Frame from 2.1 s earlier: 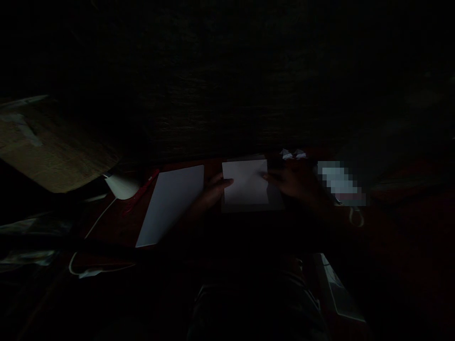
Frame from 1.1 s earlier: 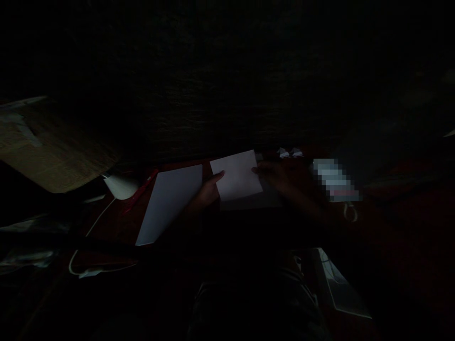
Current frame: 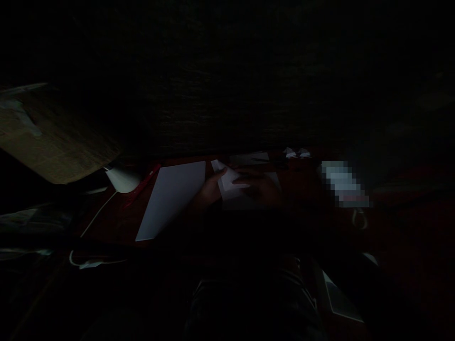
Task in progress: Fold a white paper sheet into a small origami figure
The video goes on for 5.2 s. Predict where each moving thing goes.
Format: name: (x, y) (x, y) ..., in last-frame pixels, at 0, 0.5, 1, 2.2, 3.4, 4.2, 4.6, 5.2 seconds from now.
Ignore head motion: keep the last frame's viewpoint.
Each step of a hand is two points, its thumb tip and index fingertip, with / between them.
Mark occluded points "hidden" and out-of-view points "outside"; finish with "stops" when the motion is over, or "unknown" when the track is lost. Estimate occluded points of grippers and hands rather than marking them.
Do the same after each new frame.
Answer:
small square white paper: (232, 182) (236, 179) (245, 171) (244, 174) (248, 181) stops
left hand: (229, 166)/(232, 166) (233, 175)/(236, 172) (231, 171)/(230, 168) (236, 179)/(230, 166) (238, 184)/(247, 178) (238, 187)/(247, 184) stops
right hand: (240, 189)/(232, 186) (246, 176)/(243, 167) (258, 166)/(255, 168) (252, 171)/(256, 165) (254, 179)/(253, 173) (256, 182)/(249, 178) stops

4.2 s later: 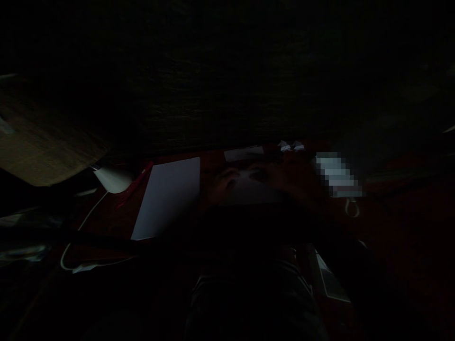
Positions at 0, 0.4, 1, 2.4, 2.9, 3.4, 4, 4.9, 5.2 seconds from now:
left hand: (234, 182)/(242, 179) (234, 184)/(242, 181) (234, 184)/(243, 181) (234, 183)/(242, 180) (235, 183)/(242, 180) (233, 184)/(241, 180) (218, 177)/(222, 178) (226, 181)/(228, 171) (226, 181)/(229, 174)

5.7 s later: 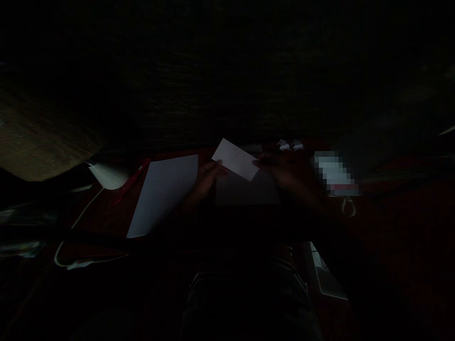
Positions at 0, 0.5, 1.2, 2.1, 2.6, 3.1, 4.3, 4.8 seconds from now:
small square white paper: (236, 159) (240, 172) (244, 179) (240, 175) (239, 174) (239, 174) (240, 173) (241, 178)
left hand: (222, 159)/(222, 169) (227, 164)/(225, 177) (230, 166)/(227, 176) (226, 166)/(223, 171) (225, 165)/(223, 170) (225, 165)/(222, 170) (227, 170)/(228, 162) (236, 182)/(241, 172)
right hand: (251, 162)/(258, 164) (243, 171)/(246, 175) (242, 169)/(249, 177) (249, 162)/(256, 169) (251, 159)/(257, 167) (250, 158)/(256, 168) (251, 168)/(250, 160) (246, 178)/(240, 172)

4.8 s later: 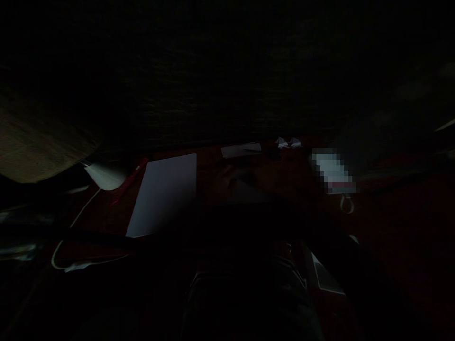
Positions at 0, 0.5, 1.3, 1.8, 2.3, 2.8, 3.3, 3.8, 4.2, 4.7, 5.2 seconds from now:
small square white paper: (240, 177) (240, 177) (240, 177) (240, 177) (239, 177) (239, 181) (235, 180) (236, 185) (236, 166) stops
left hand: (235, 181)/(240, 170) (237, 181)/(239, 171) (231, 178)/(235, 173) (223, 174)/(223, 175) (226, 179)/(223, 173) (226, 166)/(221, 168) (218, 159)/(215, 166) (223, 158)/(225, 160) (227, 163)/(225, 165) (229, 166)/(226, 166) (229, 167)/(226, 167)

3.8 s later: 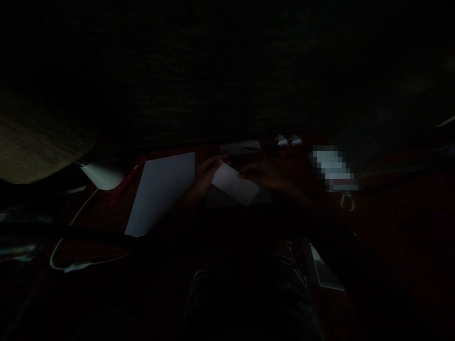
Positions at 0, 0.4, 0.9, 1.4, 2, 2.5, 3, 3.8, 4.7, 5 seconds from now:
small square white paper: (235, 184) (235, 164) (235, 165) (236, 166) (240, 177) (240, 172) (233, 163) (233, 172) stops
left hand: (222, 157)/(224, 159) (225, 161)/(224, 163) (228, 165)/(225, 165) (228, 165)/(225, 166) (228, 168)/(226, 167) (234, 172)/(229, 156) (234, 172)/(226, 164) (228, 163)/(224, 163) stops
right hand: (238, 176)/(239, 177) (241, 166)/(245, 166) (241, 162)/(247, 166) (242, 164)/(247, 165) (247, 165)/(245, 164) (241, 168)/(242, 162) (241, 165)/(244, 166) stops

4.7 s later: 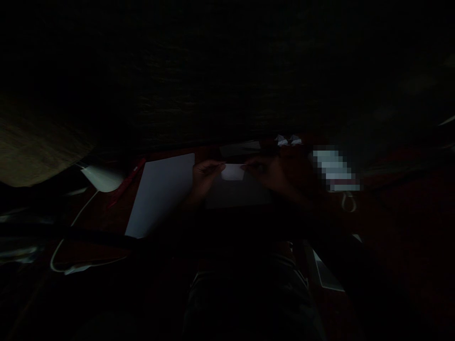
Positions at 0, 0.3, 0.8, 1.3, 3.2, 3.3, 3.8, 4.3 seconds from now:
small square white paper: (233, 171) (233, 172) (234, 173) (233, 173) (245, 181) (245, 180) (244, 178) (240, 177)
left hand: (227, 165)/(222, 166) (227, 166)/(221, 168) (227, 166)/(221, 167) (226, 164)/(220, 168) (235, 174)/(230, 178) (235, 174)/(230, 177) (234, 171)/(227, 179) (228, 168)/(224, 175)

